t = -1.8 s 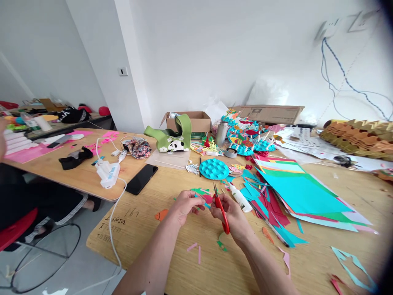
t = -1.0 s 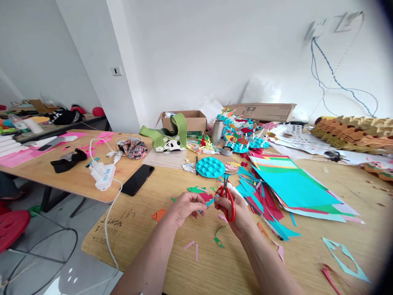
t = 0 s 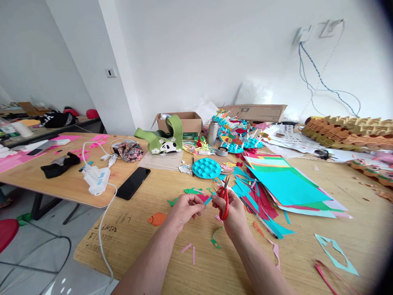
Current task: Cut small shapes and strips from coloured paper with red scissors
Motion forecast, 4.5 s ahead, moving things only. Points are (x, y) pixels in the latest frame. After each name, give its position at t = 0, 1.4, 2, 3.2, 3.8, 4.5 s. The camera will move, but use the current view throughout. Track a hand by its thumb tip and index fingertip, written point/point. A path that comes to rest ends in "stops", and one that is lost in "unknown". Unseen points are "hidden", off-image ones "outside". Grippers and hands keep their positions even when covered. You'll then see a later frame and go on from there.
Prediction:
red-handled scissors: (225, 198) (221, 200) (221, 200) (211, 206) (209, 208) (200, 218)
narrow turquoise paper strip: (208, 200) (203, 206) (204, 208) (201, 195) (196, 195) (182, 190)
left hand: (208, 206)/(203, 207) (207, 205)/(204, 207) (207, 206)/(205, 208) (201, 196)/(200, 196) (198, 194)/(196, 195) (181, 184)/(179, 187)
right hand: (212, 194)/(219, 192) (207, 198)/(214, 195) (207, 198)/(214, 196) (198, 203)/(206, 201) (196, 206)/(204, 201) (188, 212)/(195, 224)

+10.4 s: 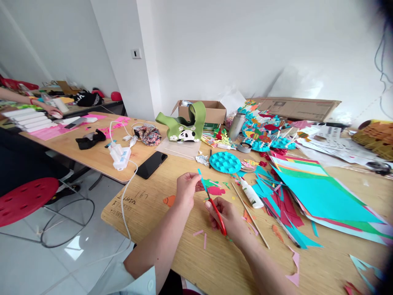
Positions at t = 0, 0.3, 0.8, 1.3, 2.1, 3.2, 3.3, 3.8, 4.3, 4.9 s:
narrow turquoise paper strip: (202, 179) (202, 179) (202, 179) (202, 180) (205, 182) (206, 183) stops
left hand: (203, 175)/(200, 177) (202, 175)/(199, 177) (202, 175)/(199, 178) (203, 176)/(200, 178) (205, 177)/(202, 178) (207, 178)/(204, 180) (207, 178)/(204, 180) (208, 179)/(206, 181) stops

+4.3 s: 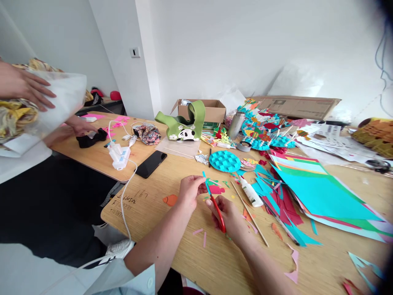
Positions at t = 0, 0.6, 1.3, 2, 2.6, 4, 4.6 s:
left hand: (207, 178)/(205, 181) (210, 179)/(207, 181) (209, 178)/(207, 180) (212, 181)/(210, 184) stops

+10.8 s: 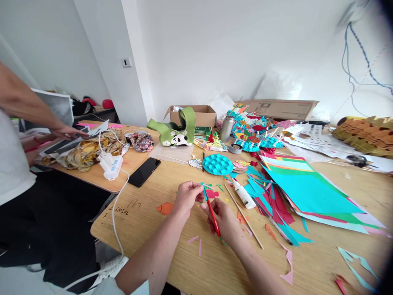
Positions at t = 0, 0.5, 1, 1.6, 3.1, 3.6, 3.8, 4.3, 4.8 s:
red-handled scissors: (212, 212) (211, 212) (212, 213) (212, 213) (212, 212) (212, 211) (213, 211) (212, 211) (225, 205)
right hand: (199, 203)/(211, 212) (199, 204)/(211, 212) (200, 203)/(211, 212) (201, 202)/(212, 211) (201, 202)/(212, 211) (201, 202)/(212, 211) (201, 202)/(212, 211) (201, 202)/(212, 211) (215, 191)/(219, 199)

